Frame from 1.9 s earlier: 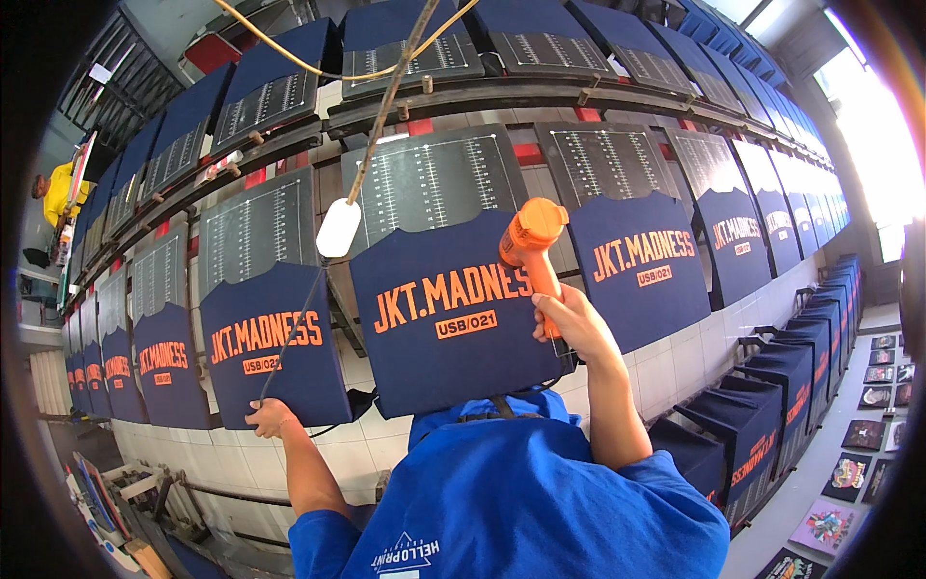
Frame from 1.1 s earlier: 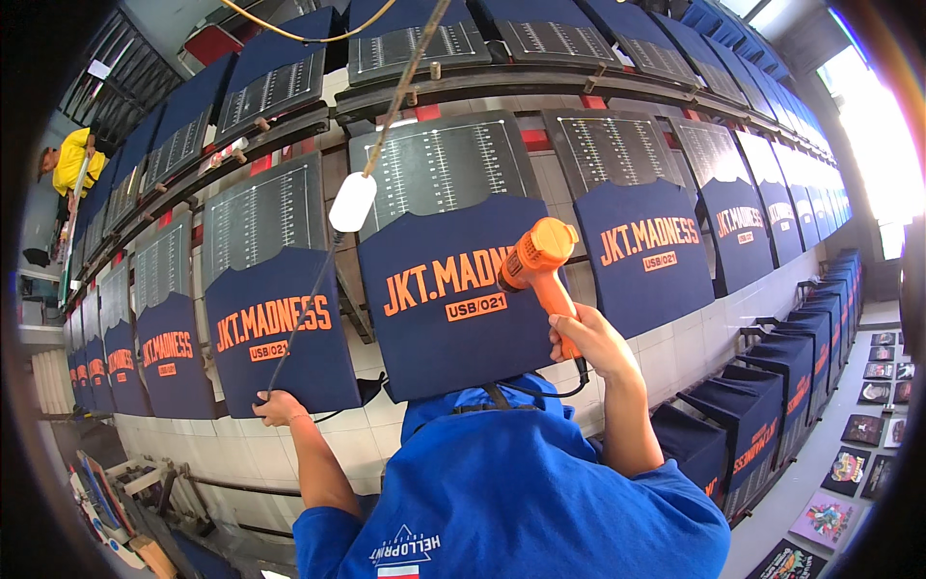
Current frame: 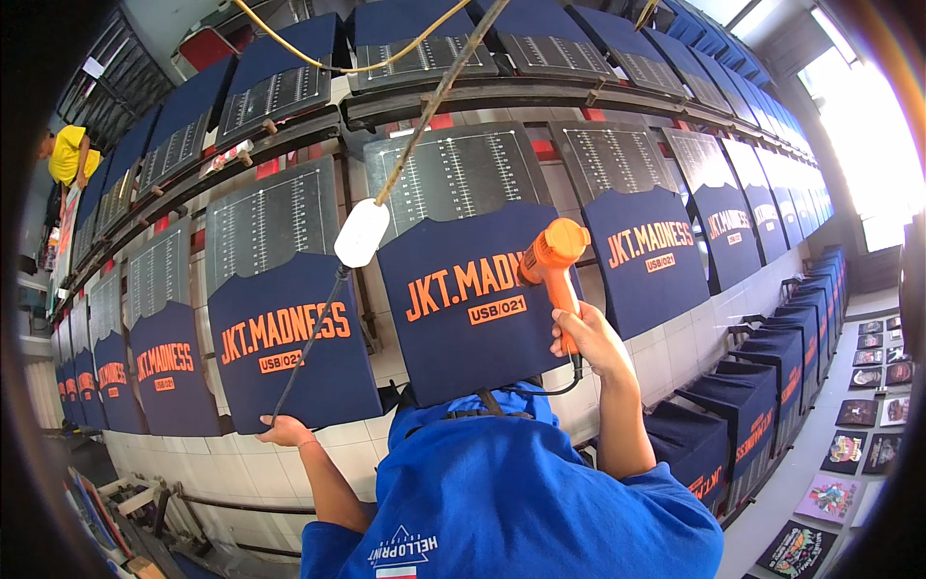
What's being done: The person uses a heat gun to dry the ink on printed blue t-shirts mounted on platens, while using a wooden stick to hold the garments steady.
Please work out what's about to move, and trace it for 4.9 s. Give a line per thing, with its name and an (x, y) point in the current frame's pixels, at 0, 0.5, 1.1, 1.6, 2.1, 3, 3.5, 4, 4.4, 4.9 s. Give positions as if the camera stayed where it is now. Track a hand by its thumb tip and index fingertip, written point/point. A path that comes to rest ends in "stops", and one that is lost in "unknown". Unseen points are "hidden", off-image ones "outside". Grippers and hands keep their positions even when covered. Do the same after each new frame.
orange heat gun: (554, 262) (539, 268) (531, 247) (510, 242) (514, 267) (497, 251) (479, 252) (507, 275) (472, 289) (455, 263)
power cord with white socket: (362, 233) (357, 220) (360, 217) (366, 220) (363, 225) (376, 221) (374, 215) (374, 214) (386, 215) (386, 208)
right hand: (557, 311)/(554, 317) (545, 319)/(543, 324) (535, 293)/(535, 301) (517, 290)/(518, 298) (527, 316)/(529, 324) (507, 299)/(507, 306) (491, 304)/(493, 310) (512, 334)/(515, 338) (491, 343)/(498, 347) (470, 314)/(478, 320)

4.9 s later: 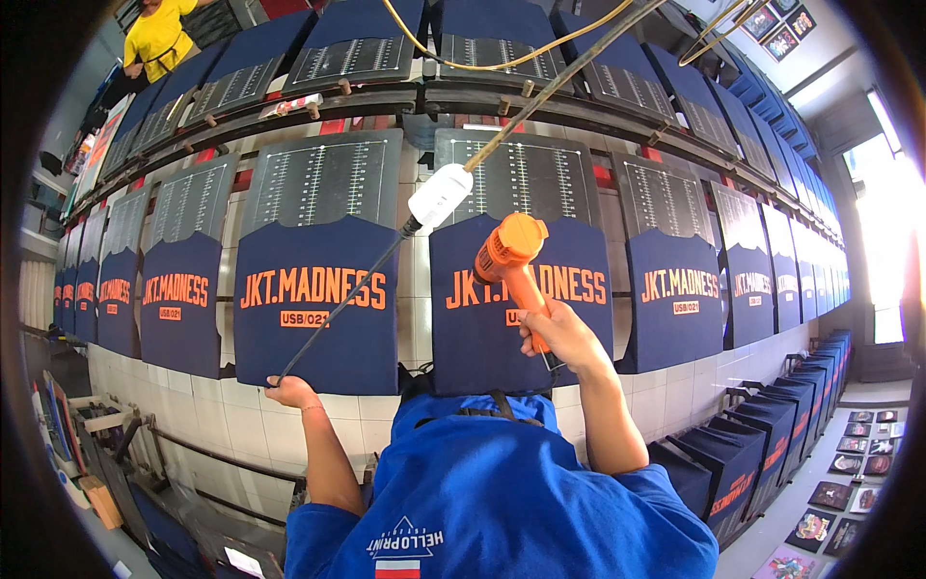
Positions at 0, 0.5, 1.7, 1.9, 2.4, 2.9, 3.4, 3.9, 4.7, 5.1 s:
orange heat gun: (514, 261) (498, 255) (472, 291) (475, 284) (482, 255) (546, 301) (544, 301) (562, 299) (590, 305) (605, 308)
power cord with white socket: (440, 195) (447, 195) (448, 172) (452, 172) (450, 172) (432, 175) (412, 178) (408, 177) (392, 181) (387, 192)
right hand: (518, 313)/(522, 320) (506, 308)/(510, 315) (498, 342)/(500, 341) (500, 334)/(502, 335) (504, 302)/(506, 306) (565, 351)/(565, 354) (562, 354)/(562, 357) (574, 353)/(575, 356) (600, 352)/(599, 357) (610, 357)/(605, 361)

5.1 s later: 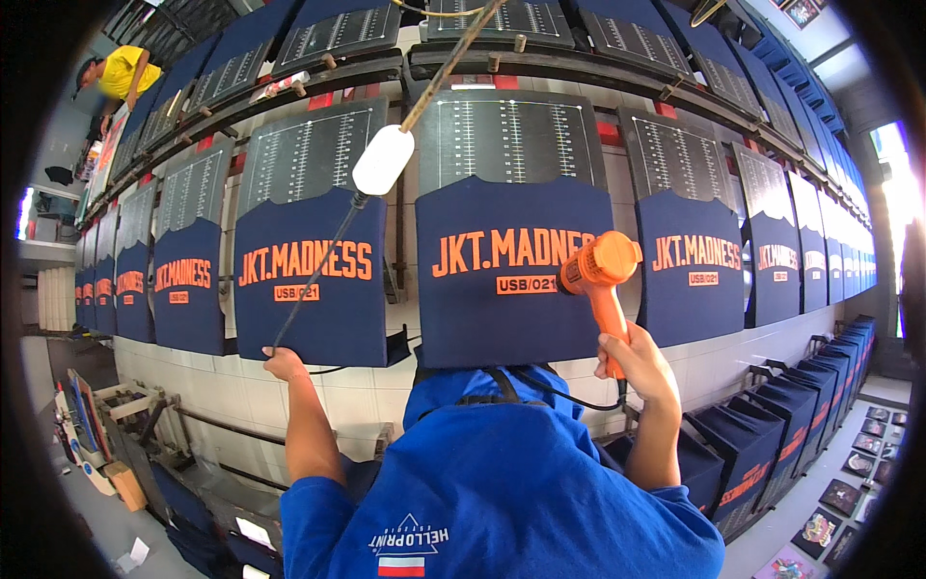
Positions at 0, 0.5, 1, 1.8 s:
orange heat gun: (600, 278) (417, 255) (339, 249) (343, 233)
power cord with white socket: (383, 161) (144, 188) (229, 193) (264, 169)
left hand: (264, 344)/(276, 357) (167, 351)/(165, 353) (177, 338)/(181, 346) (181, 336)/(178, 342)
right hand: (604, 334)/(600, 338) (417, 320)/(424, 323) (329, 296)/(341, 308) (334, 280)/(342, 289)

